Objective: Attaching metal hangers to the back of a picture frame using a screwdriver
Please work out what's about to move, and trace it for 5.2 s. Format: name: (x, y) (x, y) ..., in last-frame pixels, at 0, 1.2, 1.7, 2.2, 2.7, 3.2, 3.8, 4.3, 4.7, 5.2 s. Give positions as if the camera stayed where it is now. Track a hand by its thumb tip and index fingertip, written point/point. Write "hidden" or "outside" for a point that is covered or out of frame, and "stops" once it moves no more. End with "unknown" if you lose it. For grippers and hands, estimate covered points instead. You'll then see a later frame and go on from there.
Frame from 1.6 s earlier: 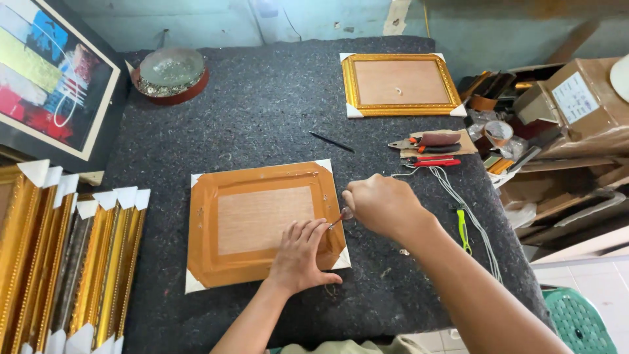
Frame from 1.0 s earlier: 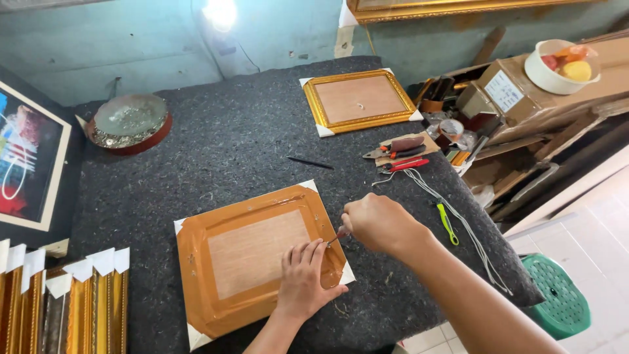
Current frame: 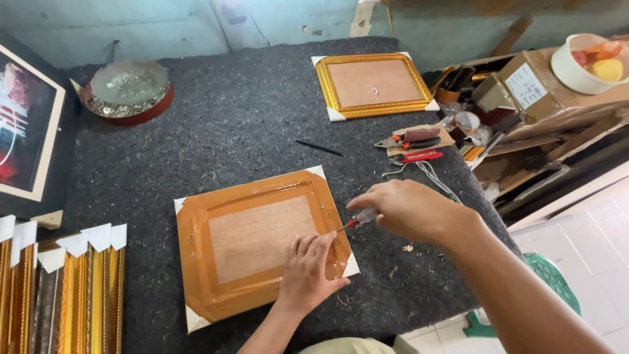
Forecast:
right hand: (383, 217)/(351, 209) (385, 215)/(354, 215) (349, 216)/(378, 216) (354, 210)/(367, 218) (360, 205)/(371, 213) (349, 215)/(350, 222) (361, 221)/(361, 226) (368, 219)/(352, 223) (346, 216)/(363, 209) (361, 205)/(371, 211)

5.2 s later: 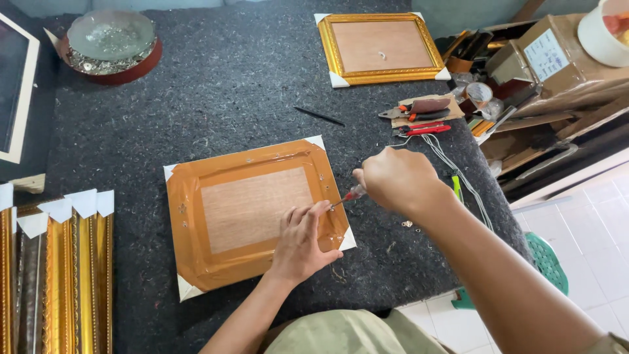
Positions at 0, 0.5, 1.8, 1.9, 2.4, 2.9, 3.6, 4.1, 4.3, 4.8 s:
left hand: (338, 257)/(327, 202) (335, 254)/(327, 199) (338, 254)/(326, 200) (338, 254)/(326, 200) (337, 253)/(326, 198) (336, 253)/(328, 199) (333, 254)/(327, 202) (344, 245)/(323, 194) (342, 222)/(314, 170) (347, 211)/(322, 157)
right hand: (364, 177)/(375, 184) (357, 178)/(350, 181) (350, 180)/(366, 195) (351, 182)/(364, 191) (359, 191)/(356, 194) (372, 189)/(351, 187) (362, 193)/(350, 199) (354, 181)/(367, 179) (357, 187)/(352, 170) (358, 198)/(345, 188)

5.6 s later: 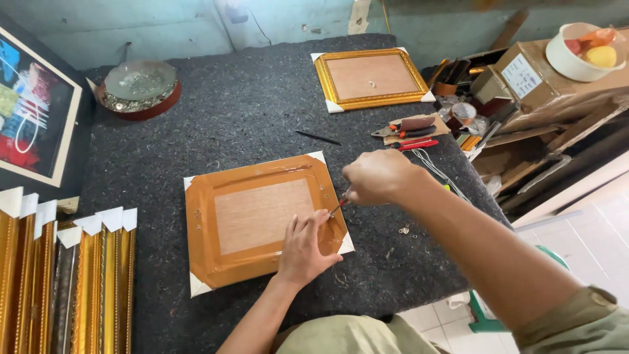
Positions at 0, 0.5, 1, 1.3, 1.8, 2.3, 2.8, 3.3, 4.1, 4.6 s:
screwdriver with red and clear handle: (343, 202) (348, 201) (402, 232) (382, 207) stops
small metal ring hanger: (404, 230) (404, 230) (404, 230) (402, 231) (398, 232) (408, 233) (405, 234) (404, 235) (418, 225) (425, 227)
left hand: (340, 261)/(326, 215) (339, 258)/(326, 210) (353, 252)/(339, 209) (369, 245)/(352, 212) (397, 235)/(397, 232) (417, 225)/(415, 227) (414, 230)/(410, 225) (411, 232)/(417, 227) (430, 218)/(428, 210) (440, 220)/(440, 210)
right hand: (350, 191)/(354, 186) (356, 201)/(373, 209) (409, 262)/(408, 239) (404, 238)/(400, 222) (411, 227)/(409, 217) (425, 225)/(424, 225) (437, 224)/(436, 223) (435, 224)/(434, 221) (438, 221)/(433, 219) (440, 220)/(439, 221)

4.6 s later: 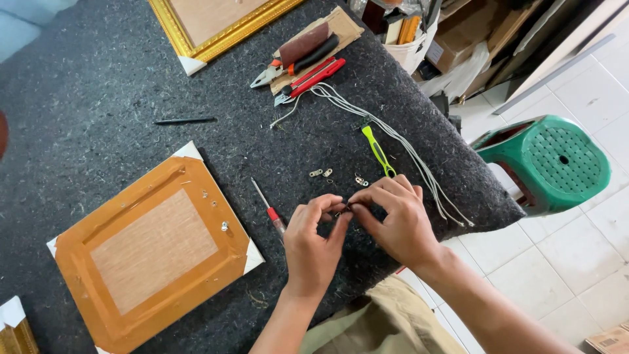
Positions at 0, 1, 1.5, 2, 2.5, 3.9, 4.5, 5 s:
small metal ring hanger: (347, 207) (335, 212) (322, 207) (323, 207) (328, 207) (328, 204) (320, 206) (321, 208)
left hand: (346, 212)/(339, 200) (330, 218)/(313, 211) (320, 214)/(305, 210) (323, 212)/(304, 207) (326, 211)/(308, 203) (327, 211)/(309, 203) (318, 212)/(302, 206) (318, 213)/(301, 209)
right hand: (352, 205)/(352, 205) (366, 183)/(376, 188) (351, 179)/(359, 180) (337, 202)/(337, 191) (330, 205)/(330, 196) (367, 175)/(365, 170) (341, 220)/(341, 214) (335, 204)/(334, 191)

